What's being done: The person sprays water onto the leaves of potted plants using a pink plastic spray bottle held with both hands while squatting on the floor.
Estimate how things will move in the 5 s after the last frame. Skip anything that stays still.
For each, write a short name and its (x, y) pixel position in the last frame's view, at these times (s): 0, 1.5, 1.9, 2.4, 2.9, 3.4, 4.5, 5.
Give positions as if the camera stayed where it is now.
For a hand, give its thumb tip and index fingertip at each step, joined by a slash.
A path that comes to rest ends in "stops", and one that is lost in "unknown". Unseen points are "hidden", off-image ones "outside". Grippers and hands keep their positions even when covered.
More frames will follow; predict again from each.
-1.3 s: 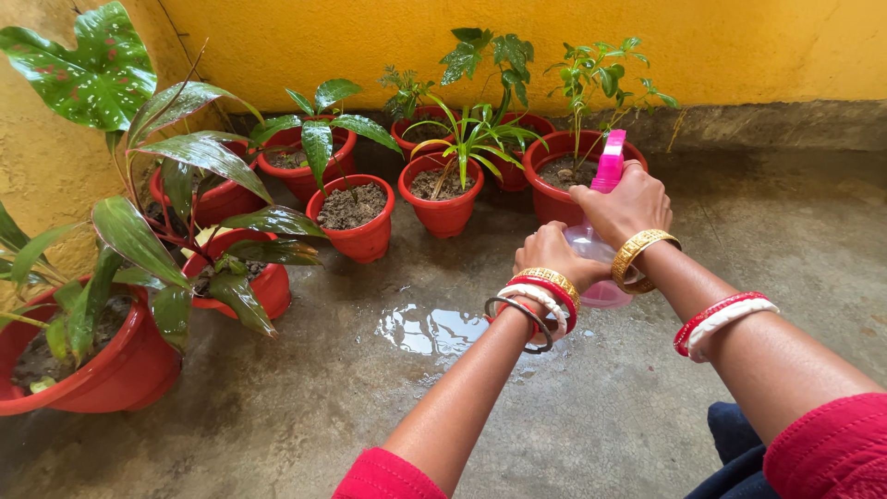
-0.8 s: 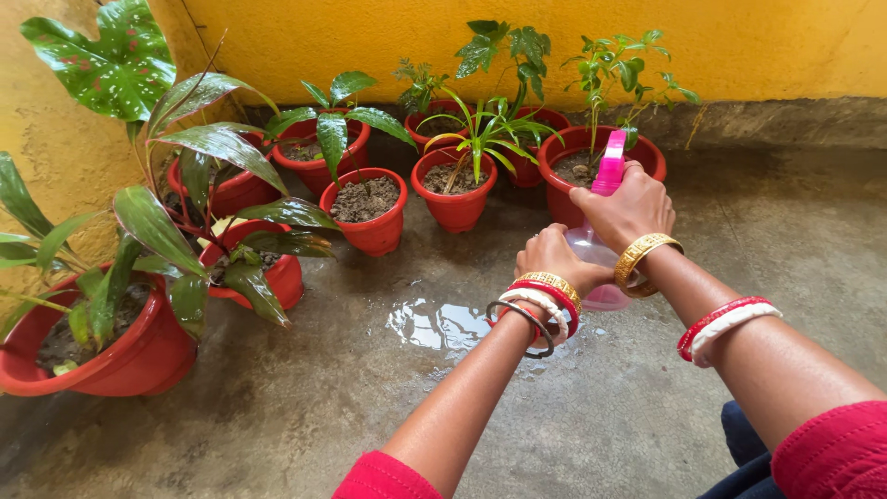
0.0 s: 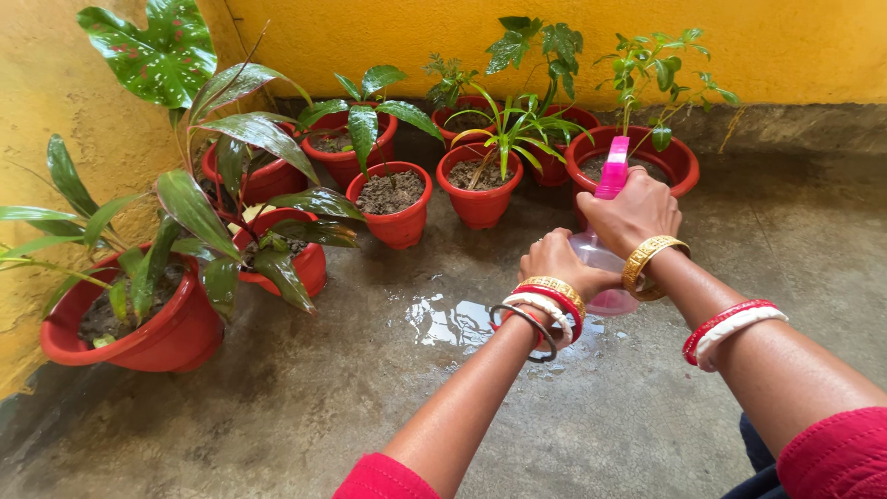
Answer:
pink plastic spray bottle: (603, 240) (553, 247) (533, 251) (512, 263) (469, 266) (456, 272) (445, 279) (429, 287)
left hand: (632, 283)/(575, 251) (584, 291)/(528, 260) (564, 291)/(508, 260) (544, 299)/(484, 269) (501, 306)/(444, 276) (490, 310)/(433, 281) (483, 317)/(425, 291) (469, 320)/(413, 303)
right hand: (583, 195)/(616, 193) (529, 207)/(564, 199) (501, 213)/(539, 197) (479, 227)/(514, 211) (440, 232)/(471, 216) (427, 240)/(454, 224) (422, 247)/(441, 230) (405, 258)/(429, 242)

